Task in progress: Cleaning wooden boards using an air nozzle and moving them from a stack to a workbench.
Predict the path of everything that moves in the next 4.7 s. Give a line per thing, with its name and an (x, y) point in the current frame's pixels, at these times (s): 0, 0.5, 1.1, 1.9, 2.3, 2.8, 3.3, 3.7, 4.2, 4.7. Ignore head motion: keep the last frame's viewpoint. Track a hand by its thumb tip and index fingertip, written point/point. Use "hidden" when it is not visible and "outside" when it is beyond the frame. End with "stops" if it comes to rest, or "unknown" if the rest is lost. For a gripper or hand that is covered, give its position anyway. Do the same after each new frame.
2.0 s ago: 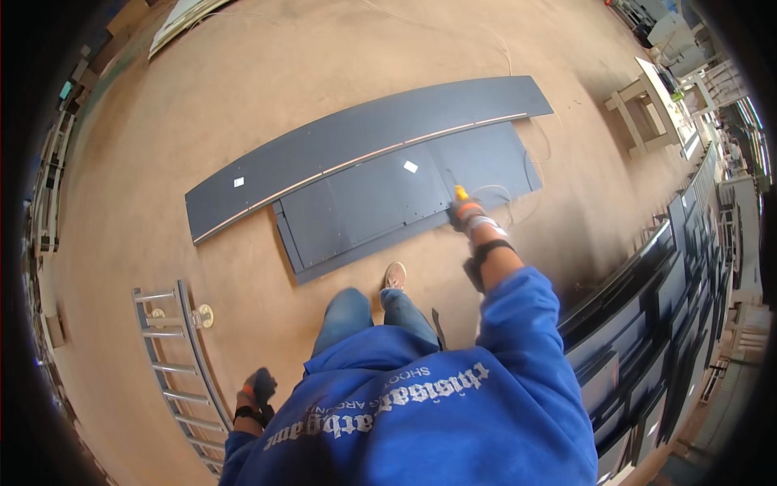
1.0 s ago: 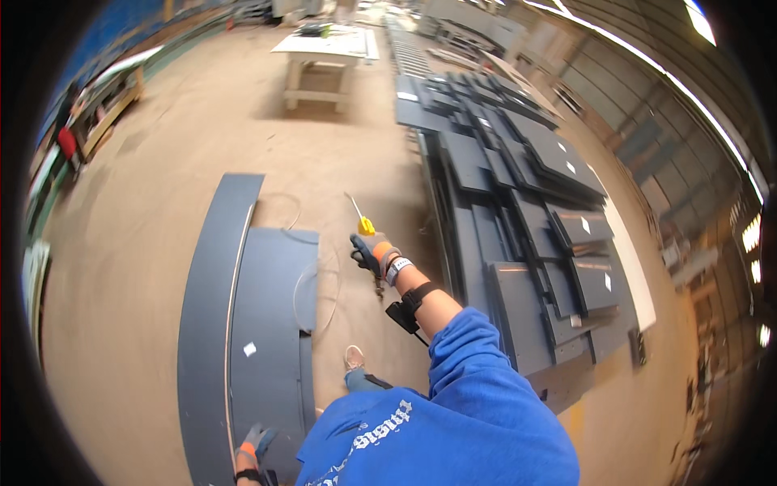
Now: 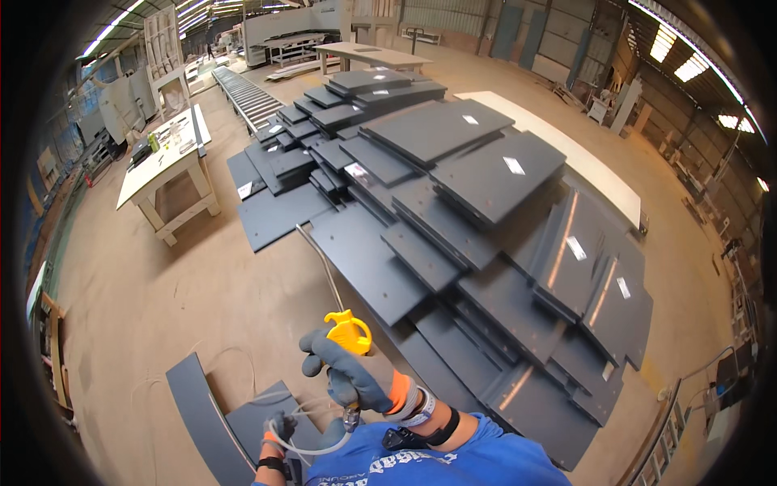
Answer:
yellow air nozzle gun: (348, 337) (267, 161) (238, 157) (98, 234) (85, 258) (96, 250) (105, 210) (126, 169) (118, 178) (108, 176)
translucent air hose: (297, 447) (193, 338) (150, 275) (246, 323) (248, 284) (215, 317) (191, 276) (165, 222) (141, 221) (95, 257)
left hand: (280, 410)/(287, 414) (154, 273)/(159, 279) (142, 176)/(151, 173) (327, 417)/(338, 421) (340, 311)/(346, 314) (278, 345)/(286, 339) (233, 325)/(242, 329) (159, 253)/(166, 260) (118, 229)/(119, 227) (79, 229)/(81, 229)
right hand: (324, 343)/(311, 344) (267, 224)/(257, 230) (268, 170)/(250, 170) (109, 229)/(111, 245) (90, 266)/(92, 281) (92, 251)/(95, 266) (103, 209)/(101, 217) (131, 166)/(127, 176) (132, 176)/(128, 186) (123, 186)/(119, 192)

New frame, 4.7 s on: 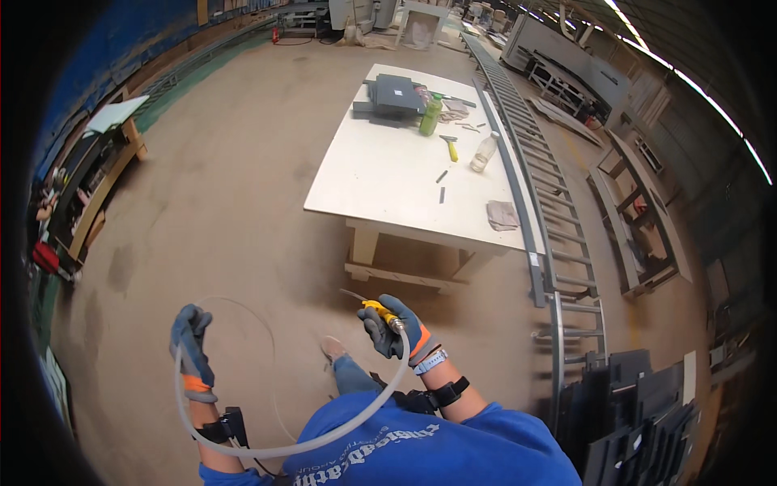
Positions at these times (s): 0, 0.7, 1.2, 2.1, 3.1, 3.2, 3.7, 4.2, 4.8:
yellow air nozzle gun: (380, 312) (246, 203) (223, 148) (125, 155) (125, 155) (125, 155) (125, 155) hidden hidden
translucent air hose: (249, 452) (145, 331) (157, 240) (174, 259) (213, 252) (209, 261) (166, 211) (258, 347) (258, 347)
left hand: (180, 318)/(189, 307) (100, 194)/(100, 192) (132, 146)/(132, 144) (158, 187)/(160, 196) (222, 219)/(235, 231) (226, 213)/(241, 225) (232, 205)/(246, 214) (244, 207)/(258, 217) (281, 208)/(291, 214)
right hand: (386, 295)/(367, 307) (269, 229)/(261, 239) (244, 175)/(237, 186) (145, 168)/(146, 181) (153, 258)/(155, 262) (149, 255)/(152, 259) (130, 199)/(134, 205) (172, 230)/(170, 238) (216, 295)/(218, 296)

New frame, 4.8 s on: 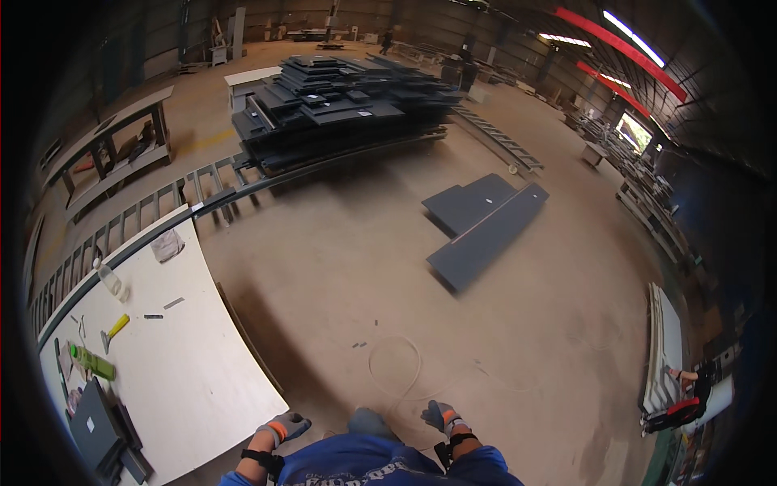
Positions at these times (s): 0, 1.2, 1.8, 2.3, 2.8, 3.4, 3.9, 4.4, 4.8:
left hand: (310, 424)/(301, 422) (295, 206)/(288, 218) (329, 147)/(322, 155) (302, 118)/(296, 123) (302, 62)/(289, 66) (302, 61)/(290, 67) (298, 65)/(294, 69) (304, 63)/(304, 66) (311, 74)/(311, 66)
right hand: (426, 406)/(424, 408) (400, 269)/(399, 269) (407, 202)/(408, 205) (365, 123)/(360, 128) (351, 65)/(351, 66) (326, 63)/(331, 64) (326, 62)/(330, 64) (333, 64)/(338, 66) (339, 66)/(342, 71)

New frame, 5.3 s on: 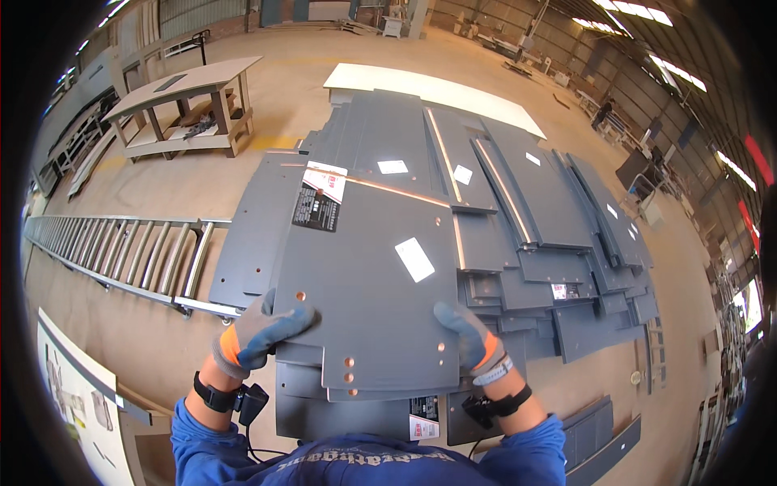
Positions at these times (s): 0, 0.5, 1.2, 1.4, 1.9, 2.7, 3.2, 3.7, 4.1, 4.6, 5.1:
notched grey board with groove and large sticker: (370, 279) (396, 322) (406, 391) (407, 402) (490, 409) (478, 373) (307, 464) (168, 485) (107, 450) hidden hidden
notched grey board with white label: (376, 394) (406, 350) (446, 286) (442, 285) (262, 381) outside outside hidden hidden hidden hidden
left hand: (307, 323)/(314, 304) (306, 354)/(319, 331) (322, 401)/(356, 373) (316, 402)/(348, 379) (208, 406)/(216, 379) outside unknown
right hand: (444, 308)/(421, 305) (463, 375)/(446, 355) (461, 430)/(449, 411) (465, 450)/(455, 429) (513, 450)/(495, 422) (517, 408)/(497, 385) unknown

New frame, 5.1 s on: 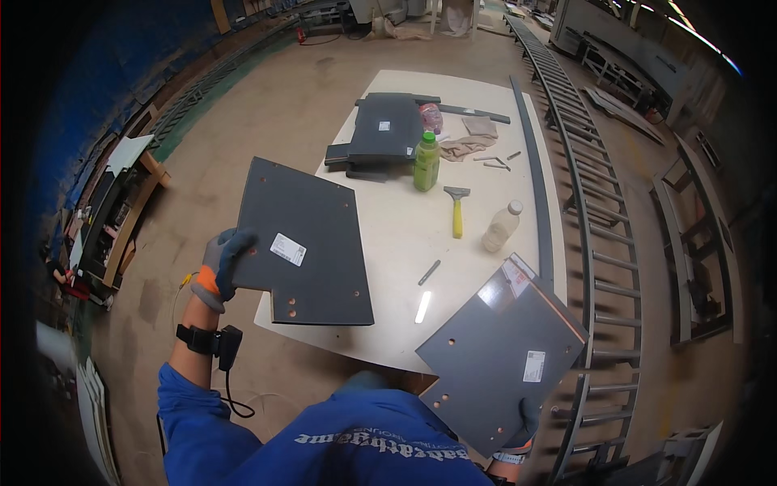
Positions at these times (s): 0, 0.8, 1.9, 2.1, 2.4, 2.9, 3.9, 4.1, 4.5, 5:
notched grey board with groove and large sticker: (504, 352) (458, 380) (464, 451) (495, 448) (499, 392) (474, 327) (489, 331) stops
notched grey board with white label: (303, 243) (326, 275) (339, 265) stops
beige cleaning rag: (513, 322) (513, 322) (516, 335) (511, 331) (434, 303) (387, 306) hidden hidden hidden hidden
left hand: (249, 238)/(250, 247) (288, 267)/(285, 273) (500, 352)/(520, 324) (492, 349)/(507, 331) (414, 319)/(422, 309) (367, 317)/(372, 307) (412, 222)/(409, 207) (457, 312)/(466, 303) outside outside
right hand: (531, 399)/(522, 377) (471, 425)/(469, 408) outside/(464, 484) outside/(487, 480) (511, 436)/(505, 423) (492, 353)/(481, 348) (469, 432)/(464, 439) (459, 465)/(452, 468) outside outside

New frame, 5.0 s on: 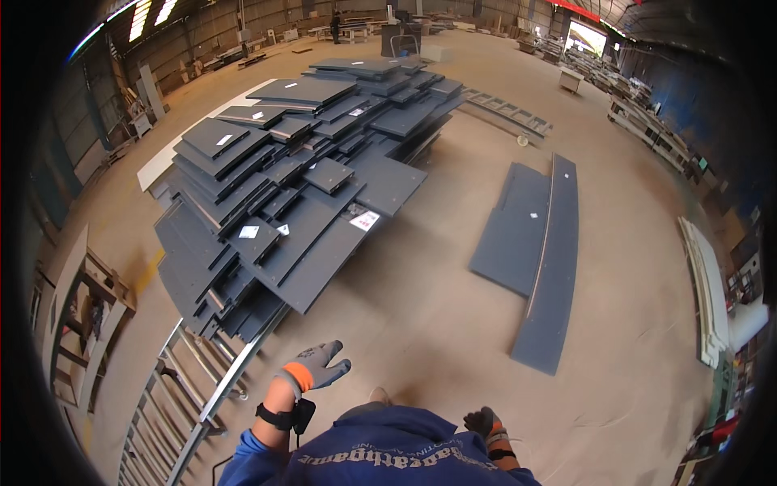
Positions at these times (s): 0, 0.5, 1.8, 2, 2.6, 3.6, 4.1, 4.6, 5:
long grey board with white label: (301, 90) (301, 90) (319, 93) (311, 94) (328, 100) (365, 108) (391, 151) (406, 221) (463, 301)
left hand: (350, 363)/(339, 345) (408, 250)/(398, 242) (345, 103)/(333, 103) (327, 102)/(330, 103) (362, 103)/(359, 106) (406, 122)/(384, 138) (469, 186)/(449, 202) (547, 328)/(517, 332) (618, 317)/(612, 345)
right hand: (474, 416)/(470, 418) (499, 376)/(502, 384) (442, 164)/(443, 174) (438, 155)/(440, 165) (427, 137)/(428, 148) (383, 92)/(368, 103) (405, 116)/(387, 129) (414, 167)/(390, 194) (351, 263)/(370, 311)

